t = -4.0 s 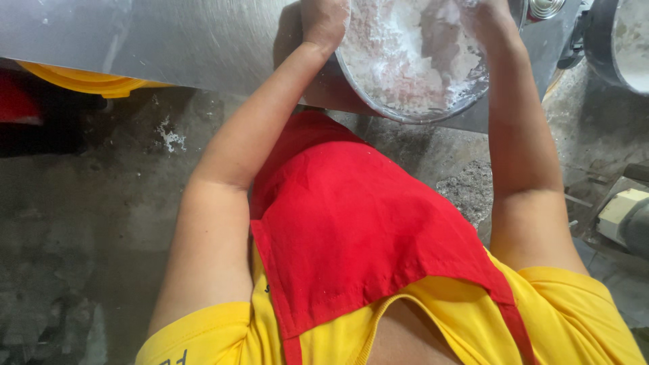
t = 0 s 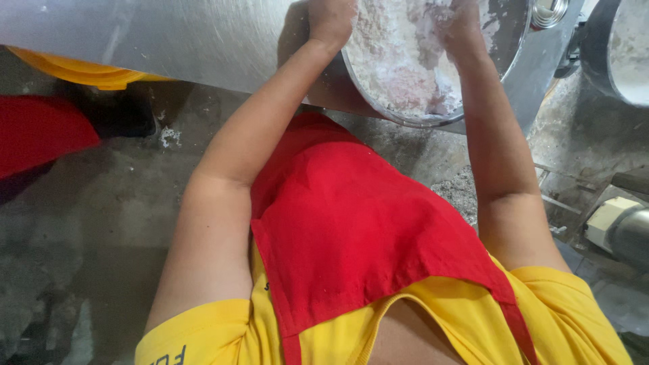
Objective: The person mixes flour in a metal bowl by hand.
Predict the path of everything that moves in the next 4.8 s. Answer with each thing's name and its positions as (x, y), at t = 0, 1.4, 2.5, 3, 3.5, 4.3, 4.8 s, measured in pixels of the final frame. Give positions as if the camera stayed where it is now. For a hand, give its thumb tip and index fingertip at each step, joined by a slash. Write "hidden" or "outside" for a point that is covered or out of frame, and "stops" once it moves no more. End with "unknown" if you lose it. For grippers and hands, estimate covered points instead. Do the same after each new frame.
white flour mixture: (408, 59) (404, 46) (408, 55) (412, 53) stops
right hand: (438, 7)/outside outside outside outside outside (455, 15)/(456, 12) outside

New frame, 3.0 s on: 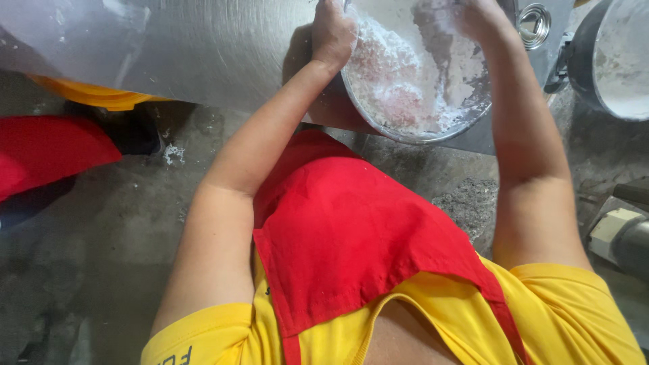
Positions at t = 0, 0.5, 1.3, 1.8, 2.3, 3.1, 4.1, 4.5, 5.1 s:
left hand: (344, 14)/(342, 3) (345, 15)/(345, 10) (345, 14)/(345, 18) (347, 13)/(347, 19) (346, 13)/(347, 4) (348, 16)/(346, 9) (340, 35)/(331, 19) unknown
right hand: (445, 11)/(445, 9) (422, 16)/(422, 2) (443, 33)/(444, 30) (449, 12)/(444, 15) (456, 19)/(457, 8) (422, 19)/(417, 19) (447, 27)/(447, 25) (443, 45)/(443, 42) (428, 14)/(434, 13)

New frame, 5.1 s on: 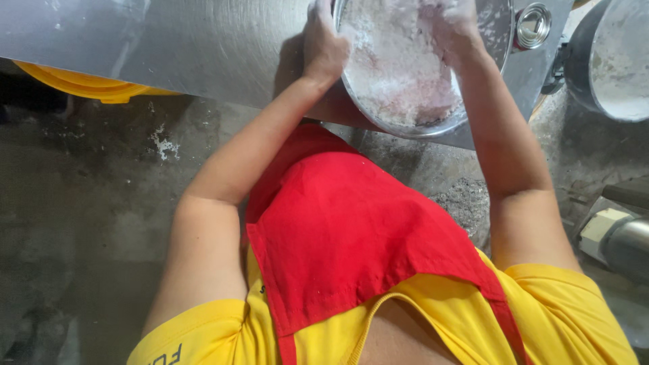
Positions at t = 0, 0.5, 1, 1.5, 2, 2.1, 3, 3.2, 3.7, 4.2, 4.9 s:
white flour mixture: (400, 65) (402, 68) (397, 67) (403, 67) (404, 66) (404, 66) (402, 65) (406, 65) (397, 74) (414, 65) (402, 77)
left hand: (342, 28)/(332, 3) (339, 13)/(335, 7) (340, 6)/(338, 10) (343, 9)/(340, 10) (341, 9)/(339, 8) (341, 8)/(339, 9) (341, 10)/(339, 10) (340, 10)/(337, 8) (344, 7)/(342, 7) (347, 18)/(343, 0) (332, 17)/outside
right hand: (418, 14)/(424, 13) (432, 14)/outside (404, 16)/(404, 20) (436, 9)/(427, 13) (446, 4)/(440, 3) (444, 11)/(442, 5) outside/(422, 10) outside (379, 31)/(385, 24) (445, 5)/outside (437, 5)/(419, 9)

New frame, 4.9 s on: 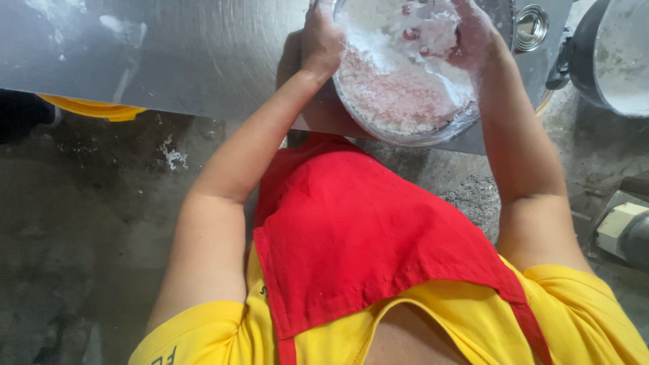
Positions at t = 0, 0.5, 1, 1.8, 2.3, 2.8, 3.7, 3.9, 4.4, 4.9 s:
right hand: (434, 0)/(417, 6) outside/(447, 8) (378, 13)/(384, 7) (385, 30)/(386, 18) (444, 13)/(441, 15) (448, 20)/(445, 13) (408, 39)/(412, 21) (399, 41)/(406, 25) (422, 3)/(427, 8) (429, 35)/(429, 26)

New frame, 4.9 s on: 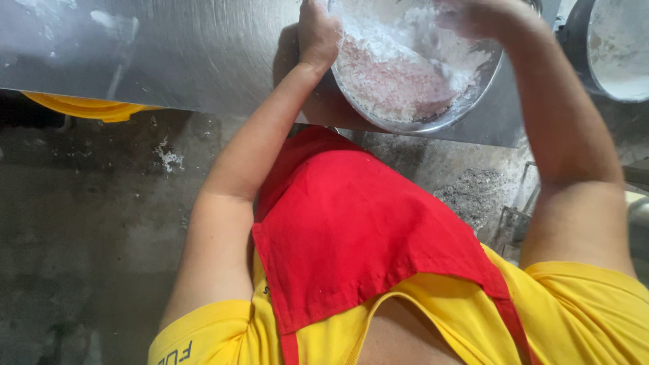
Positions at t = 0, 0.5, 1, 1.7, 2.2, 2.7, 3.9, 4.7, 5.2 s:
metal mixing bowl: (416, 49) (415, 53) (414, 49) (412, 51) (412, 58) (411, 54) (414, 56) (458, 31) (458, 31)
white flour mixture: (402, 63) (391, 66) (400, 63) (394, 63) (390, 70) (390, 67) (388, 67) (390, 57) (374, 21)
left hand: (330, 14)/(330, 7) (328, 15)/(328, 3) (329, 12)/(329, 1) (326, 28)/(311, 13) (328, 18)/(325, 21) (325, 17)/(322, 20) (327, 19)/(327, 9) (355, 16)/outside outside
right hand: (426, 25)/(427, 17) (402, 34)/(415, 28) (427, 11)/(440, 3) (426, 30)/(432, 18) (414, 44)/(432, 34) (409, 26)/(417, 6) (412, 45)/(413, 25) (410, 24)/(411, 12) (391, 22)/(393, 2)

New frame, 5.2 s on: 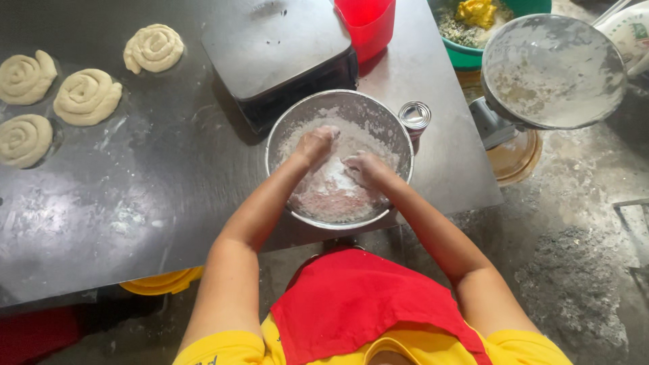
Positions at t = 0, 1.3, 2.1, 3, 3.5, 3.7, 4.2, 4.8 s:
metal mixing bowl: (340, 159) (340, 159) (340, 159) (338, 176) (344, 175) stops
white flour mixture: (337, 174) (361, 187) (360, 188) (367, 184) (362, 185) (365, 182) (359, 183) (370, 182)
left hand: (331, 139)/(332, 139) (331, 156)/(334, 150) (347, 166)/(346, 154) (331, 179)/(331, 172) (320, 183)/(325, 183) (327, 183)/(328, 180) (325, 154)/(333, 151) (314, 194)/(316, 176)
right hand: (345, 171)/(341, 160) (380, 153)/(368, 140) (381, 155)/(383, 156) (378, 153)/(377, 147) (359, 163)/(371, 169) (362, 161)/(360, 160) (381, 190)/(382, 174) (369, 155)/(378, 142)

